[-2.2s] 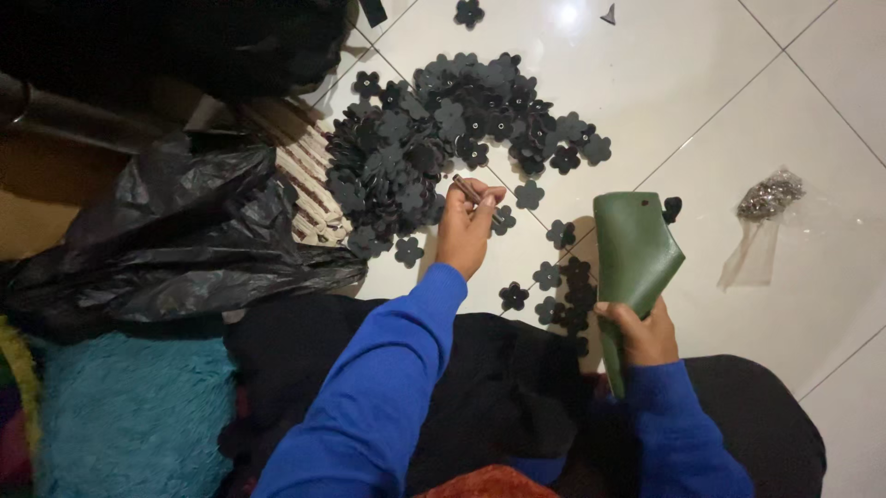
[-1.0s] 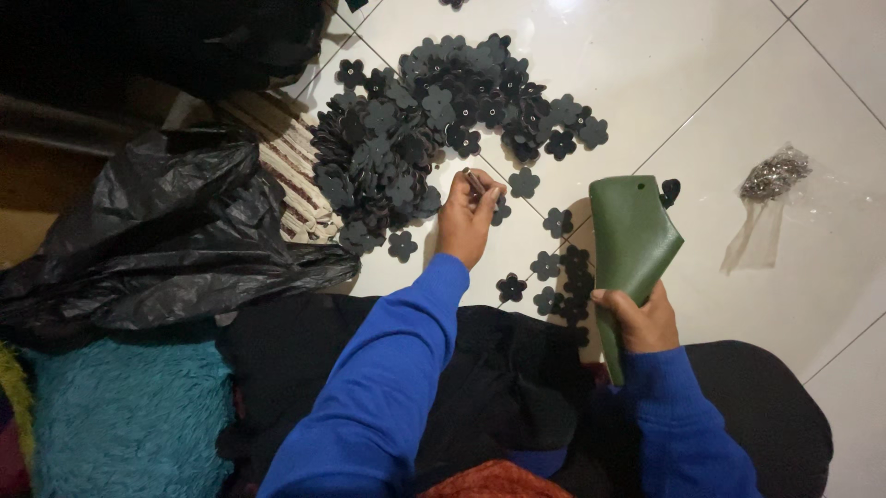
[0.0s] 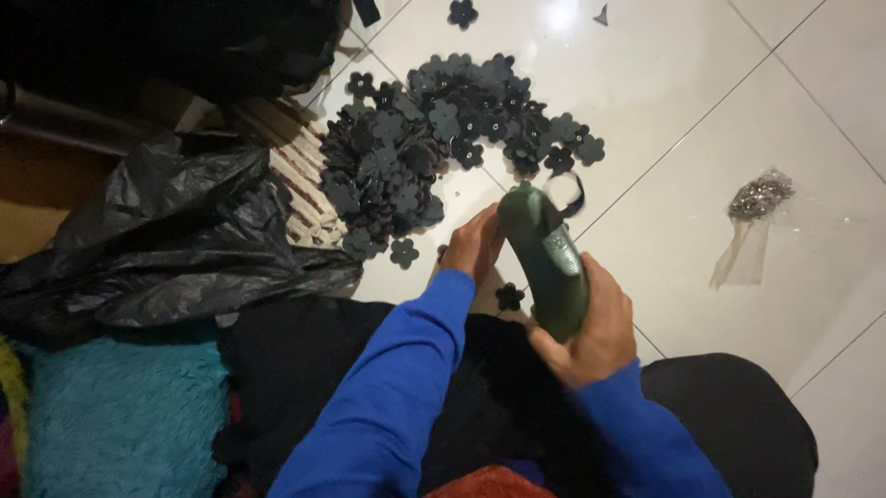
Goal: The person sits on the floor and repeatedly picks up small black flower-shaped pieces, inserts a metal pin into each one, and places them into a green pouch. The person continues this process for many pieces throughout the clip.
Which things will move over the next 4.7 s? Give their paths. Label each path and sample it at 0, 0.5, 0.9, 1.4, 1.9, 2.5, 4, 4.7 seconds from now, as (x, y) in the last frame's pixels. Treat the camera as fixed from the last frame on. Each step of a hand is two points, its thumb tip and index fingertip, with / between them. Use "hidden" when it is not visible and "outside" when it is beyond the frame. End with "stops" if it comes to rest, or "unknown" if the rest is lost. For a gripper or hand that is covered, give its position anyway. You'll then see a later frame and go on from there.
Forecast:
green plastic shoe last: (545, 260) (541, 260) (655, 240) (644, 239) (634, 229) (636, 226) (627, 226) (628, 223)
metal punch rod: (487, 203) (470, 188) (457, 177) (497, 211) (537, 260) (464, 231) (495, 166) (479, 204)
black flower-shaped piece: (496, 222) (496, 222) (496, 222) (503, 226) (539, 266) (532, 265) stops
black flower-shaped piece: hidden hidden hidden hidden (456, 252) (463, 253) (475, 273) (475, 273)
left hand: (508, 224)/(510, 203) (507, 226)/(510, 199) (467, 190)/(468, 185) (509, 228)/(495, 224) (540, 274)/(533, 272) (449, 241)/(451, 238) (493, 168)/(477, 165) (485, 213)/(479, 218)
right hand: (537, 327)/(588, 257) (537, 325)/(579, 254) (620, 284)/(666, 254) (607, 276)/(665, 243) (599, 272)/(669, 236) (602, 272)/(671, 234) (592, 272)/(663, 234) (594, 268)/(664, 231)

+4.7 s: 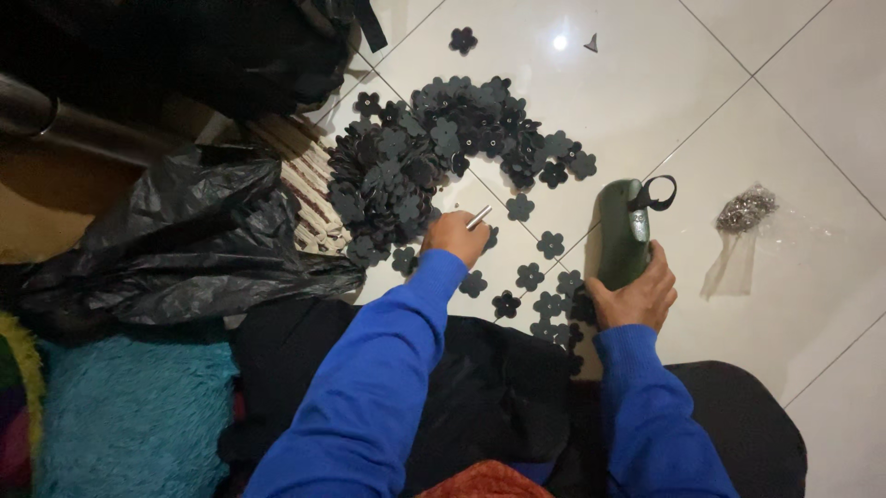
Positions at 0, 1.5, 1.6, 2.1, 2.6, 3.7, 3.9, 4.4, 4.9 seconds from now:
green plastic shoe last: (623, 237) (622, 238) (624, 237) (623, 236) (624, 237) (622, 236) (623, 236) (561, 244) (537, 256)
metal punch rod: (479, 217) (492, 211) (489, 219) (457, 197) (448, 202) (460, 206) (471, 219) (492, 226) hidden
left hand: (485, 226)/(478, 231) (476, 226)/(477, 217) (474, 231)/(474, 224) (473, 211)/(465, 194) (468, 204)/(460, 191) (477, 212)/(471, 201) (486, 223)/(481, 212) (496, 224)/(495, 221) (495, 223)/(494, 208)
right hand: (591, 280)/(658, 245) (590, 279)/(659, 244) (592, 280)/(658, 244) (591, 282)/(659, 247) (588, 281)/(658, 244) (590, 283)/(657, 246) (591, 280)/(658, 244) (544, 299)/(592, 243) (527, 311)/(570, 249)

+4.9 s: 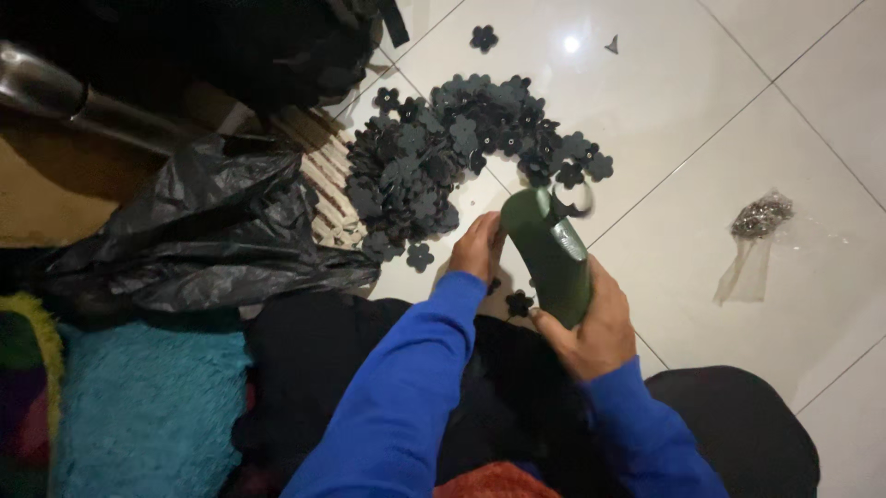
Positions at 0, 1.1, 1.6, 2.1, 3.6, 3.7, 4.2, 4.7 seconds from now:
green plastic shoe last: (550, 257) (658, 245) (649, 242) (648, 238) stops
metal punch rod: hidden (465, 207) (484, 215) (548, 263) (501, 175) (491, 188) (474, 215) (459, 209)
black flower-shaped piece: (494, 229) (494, 229) (500, 233) hidden (525, 239) stops
left hand: (506, 223)/(505, 208) (484, 207)/(486, 199) (497, 233)/(484, 226) (541, 270)/(539, 271) (512, 183)/(507, 181) (504, 195)/(498, 193) (482, 221)/(476, 219) (468, 218)/(458, 205)
right hand: (538, 312)/(583, 250) (624, 275)/(673, 255) (615, 275)/(685, 252) (613, 272)/(683, 250) (611, 269)/(676, 247) stops

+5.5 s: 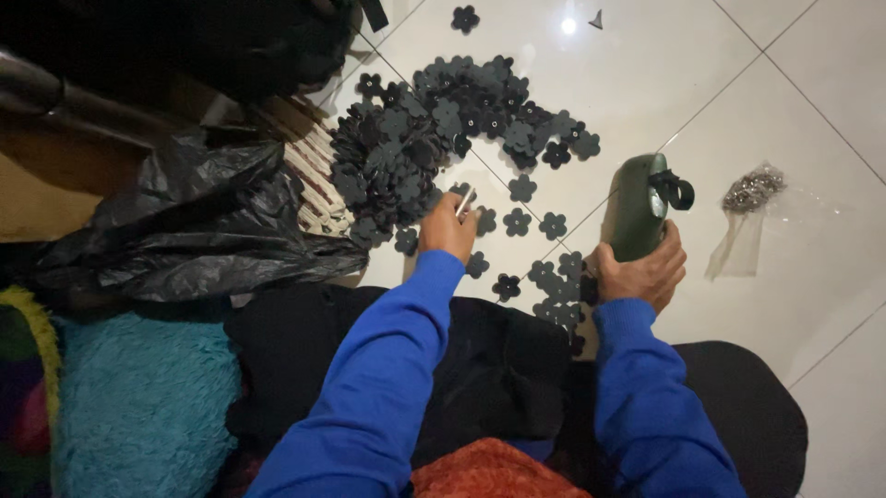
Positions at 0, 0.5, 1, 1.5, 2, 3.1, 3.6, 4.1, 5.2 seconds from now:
green plastic shoe last: (638, 212) (638, 210) (638, 212) (637, 211) (638, 211) (637, 211) (606, 220) (580, 231) (613, 253)
metal punch rod: (465, 201) (457, 191) (456, 194) (458, 194) (456, 194) (489, 216) (503, 215) (507, 212) (481, 200)
left hand: (479, 211)/(466, 208) (476, 195)/(469, 186) (476, 196)/(468, 189) (475, 198)/(470, 193) (476, 195)/(469, 190) (497, 219)/(496, 209) (505, 217)/(506, 206) (509, 216)/(510, 205) (496, 222)/(478, 213)
right hand: (604, 247)/(669, 223) (606, 250)/(671, 224) (604, 251)/(670, 225) (605, 251)/(670, 225) (605, 250)/(670, 226) (604, 249)/(669, 225) (550, 292)/(579, 248) (539, 302)/(581, 253) (594, 291)/(608, 268)

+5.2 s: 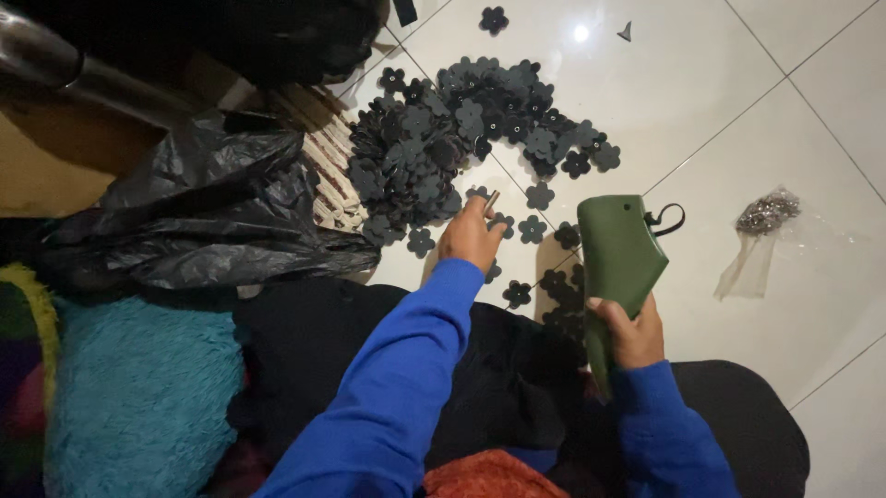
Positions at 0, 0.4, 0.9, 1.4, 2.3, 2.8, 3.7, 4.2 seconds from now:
green plastic shoe last: (620, 266) (628, 261) (629, 258) (626, 254) (623, 251) (622, 251) (651, 271) (586, 249)
metal punch rod: (490, 203) (494, 215) (483, 199) (489, 198) (468, 184) (468, 185) (505, 210) (509, 211)
black flower-shaped piece: (501, 225) (510, 241) (530, 274) stops
black flower-shaped piece: (478, 198) (478, 198) (478, 198) (493, 212) (498, 217) (498, 217) hidden hidden
left hand: (504, 226)/(486, 216) (508, 245)/(493, 232) (494, 216)/(476, 207) (495, 225)/(479, 211) (487, 193)/(477, 173) (488, 196)/(479, 175) (508, 217)/(507, 205) (510, 215)/(511, 206)
right hand: (599, 303)/(613, 281) (606, 296)/(619, 279) (608, 292)/(619, 277) (602, 290)/(616, 276) (597, 284)/(621, 270) (597, 284)/(622, 269) (576, 329)/(612, 289) (558, 315)/(614, 261)

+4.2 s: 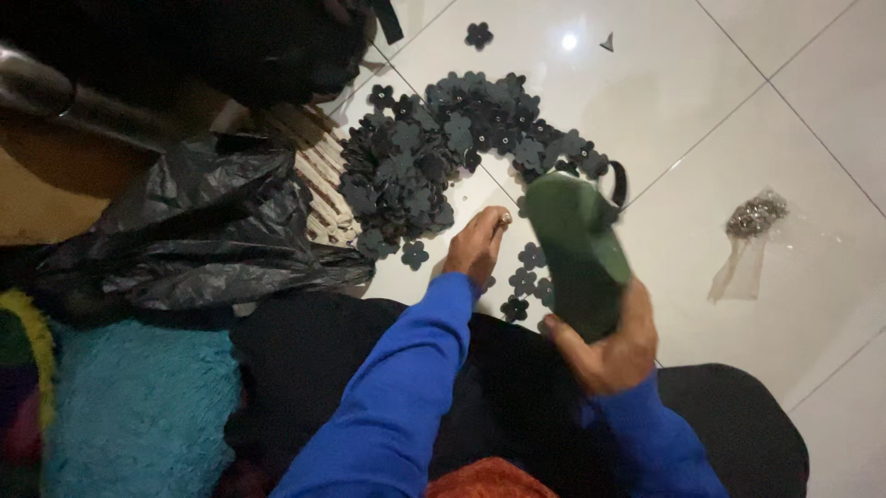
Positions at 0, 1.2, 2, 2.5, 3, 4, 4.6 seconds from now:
green plastic shoe last: (579, 256) (653, 243) (637, 241) stops
metal punch rod: (503, 220) (483, 209) (521, 243) (498, 213) (399, 184) (469, 187) (471, 202)
black flower-shaped piece: hidden (500, 225) (524, 260) (516, 261) stops
left hand: (504, 224)/(505, 215) (498, 225)/(484, 218) (523, 253)/(517, 250) (506, 220)/(503, 214) (417, 209)/(406, 196) (465, 196)/(457, 185) (490, 212)/(484, 203)
right hand: (554, 323)/(606, 267) (622, 273)/(670, 253) (601, 274)/(671, 247) stops

